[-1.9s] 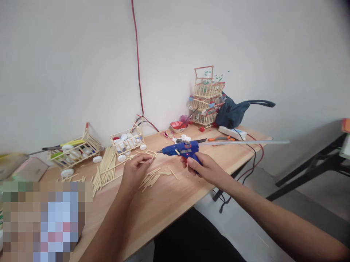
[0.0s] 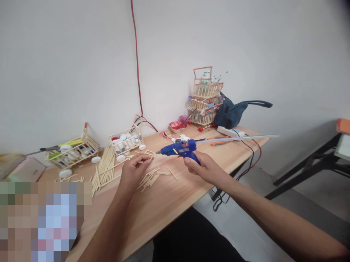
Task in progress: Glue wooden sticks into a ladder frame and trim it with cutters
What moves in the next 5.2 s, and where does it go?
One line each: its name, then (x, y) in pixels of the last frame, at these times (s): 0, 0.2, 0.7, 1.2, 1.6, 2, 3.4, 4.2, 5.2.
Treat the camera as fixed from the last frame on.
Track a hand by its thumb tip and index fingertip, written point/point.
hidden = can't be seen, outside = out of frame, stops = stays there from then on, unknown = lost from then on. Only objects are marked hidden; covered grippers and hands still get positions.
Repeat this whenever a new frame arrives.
blue hot glue gun: (182, 148) (182, 148) (181, 150) (181, 149) (182, 149) (181, 151) (182, 151) (184, 151) (215, 140)
short wooden stick: (151, 158) (151, 158) (151, 159) (151, 159) (152, 158) (152, 159) (153, 159) (153, 158) (144, 154)
left hand: (152, 160)/(152, 159) (152, 159)/(152, 159) (153, 160)/(153, 161) (154, 161)/(154, 161) (153, 160)/(153, 161) (153, 160)/(153, 162) (155, 161)/(155, 163) (155, 161)/(154, 162) (147, 155)/(146, 155)
right hand: (184, 158)/(191, 166) (183, 158)/(190, 165) (182, 160)/(188, 167) (182, 159)/(186, 165) (183, 158)/(187, 165) (182, 161)/(187, 166) (184, 161)/(191, 168) (186, 160)/(191, 168) (217, 147)/(215, 141)

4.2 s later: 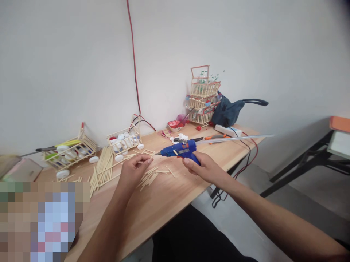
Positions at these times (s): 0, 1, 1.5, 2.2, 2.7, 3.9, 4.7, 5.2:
blue hot glue gun: (182, 149) (212, 138) (213, 136) (216, 137) stops
short wooden stick: (151, 157) (142, 153) (144, 152) (146, 150) (143, 151) (139, 153) (141, 148) (143, 147)
left hand: (153, 160)/(152, 161) (145, 154)/(144, 154) (147, 155)/(145, 155) (149, 155)/(146, 155) (146, 155)/(145, 157) (136, 154)/(137, 156) (138, 149)/(138, 151) (140, 149)/(140, 151)
right hand: (183, 159)/(189, 166) (215, 145)/(213, 139) (215, 141)/(218, 136) (182, 141)/(176, 140) (143, 152)/(143, 153) (152, 144)/(151, 146) (148, 149)/(148, 151) (149, 152)/(150, 153)

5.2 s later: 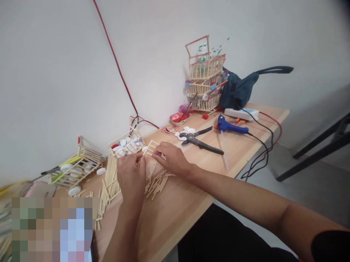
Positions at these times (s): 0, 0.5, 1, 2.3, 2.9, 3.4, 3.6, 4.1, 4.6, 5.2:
wooden stick ladder frame: (149, 155) (150, 155) (150, 154) (142, 155) (144, 155) (144, 156) (145, 156) (145, 152) (149, 146) (142, 153)
short wooden stick: (146, 153) (147, 153) (148, 152) (142, 152) (144, 152) (145, 153) (145, 153) (146, 150) (149, 146) hidden
left hand: (142, 157)/(143, 158) (144, 157)/(145, 157) (144, 157)/(145, 157) (133, 155)/(134, 155) (135, 156)/(136, 156) (136, 156)/(137, 156) (135, 155)/(136, 156) (134, 152)/(123, 142) (149, 152)/(145, 148) (145, 152)/(145, 154)
right hand: (154, 156)/(155, 157) (154, 156)/(157, 158) (153, 155)/(157, 158) (150, 156)/(151, 161) (150, 155)/(152, 160) (150, 155)/(151, 160) (149, 155)/(151, 160) (151, 153)/(153, 156) (152, 149)/(155, 152) (146, 160)/(146, 162)

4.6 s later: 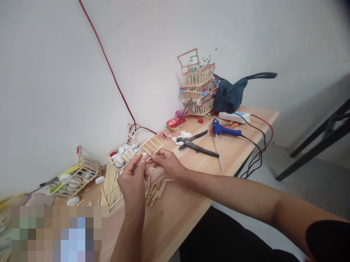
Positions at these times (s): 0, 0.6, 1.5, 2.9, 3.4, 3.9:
wooden stick ladder frame: (147, 153) (140, 160) (141, 159) (143, 160) (141, 159) (147, 164)
left hand: (147, 159)/(143, 154) (143, 159)/(143, 160) (144, 161)/(144, 164) (149, 166)/(152, 173) (149, 165)/(151, 170) (146, 165)/(147, 167)
right hand: (150, 155)/(153, 158) (144, 167)/(145, 168) (150, 160)/(149, 147) (141, 161)/(142, 152) (146, 158)/(144, 150) (157, 166)/(158, 160)

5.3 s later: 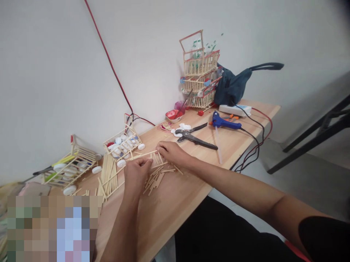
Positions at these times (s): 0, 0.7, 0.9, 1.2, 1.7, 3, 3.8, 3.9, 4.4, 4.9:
left hand: (152, 160)/(152, 166) (146, 156)/(146, 163) (126, 148)/(127, 151) (122, 147)/(137, 150) (155, 161)/(154, 152) (154, 158)/(152, 161) (157, 158)/(157, 162) stops
right hand: (158, 148)/(159, 154) (160, 147)/(159, 153) (160, 146)/(160, 151) (161, 143)/(161, 148) (158, 145)/(160, 151) (158, 141)/(160, 152) (156, 149)/(155, 153) (155, 150)/(155, 153) (155, 152)/(155, 156) (155, 159)/(156, 158)

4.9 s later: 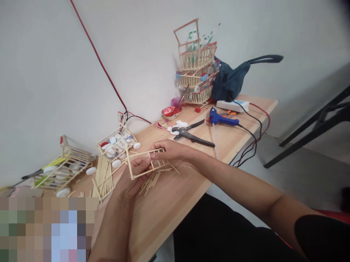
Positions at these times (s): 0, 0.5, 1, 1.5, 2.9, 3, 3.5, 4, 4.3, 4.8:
wooden stick ladder frame: (147, 163) (148, 163) (152, 143) (173, 130) (156, 132) (153, 134) (146, 144) (146, 145) stops
short wooden stick: (151, 162) (152, 161) (156, 145) (169, 137) (157, 137) (155, 138) (150, 145) (151, 147) (151, 146) (153, 148)
left hand: (152, 160)/(152, 165) (152, 160)/(151, 167) (148, 155)/(149, 151) (153, 157)/(151, 153) (151, 155)/(149, 153) (150, 154)/(148, 152) (150, 152)/(150, 156) (152, 153)/(151, 157) (152, 153)/(152, 158) (141, 158)/(141, 163)
right hand: (150, 159)/(151, 158) (151, 160)/(153, 159) (156, 141)/(156, 142) (166, 134)/(169, 138) (157, 134)/(159, 137) (156, 135)/(158, 137) (152, 140)/(156, 143) (152, 141)/(155, 144) (151, 144)/(154, 146) (152, 147)/(156, 147)

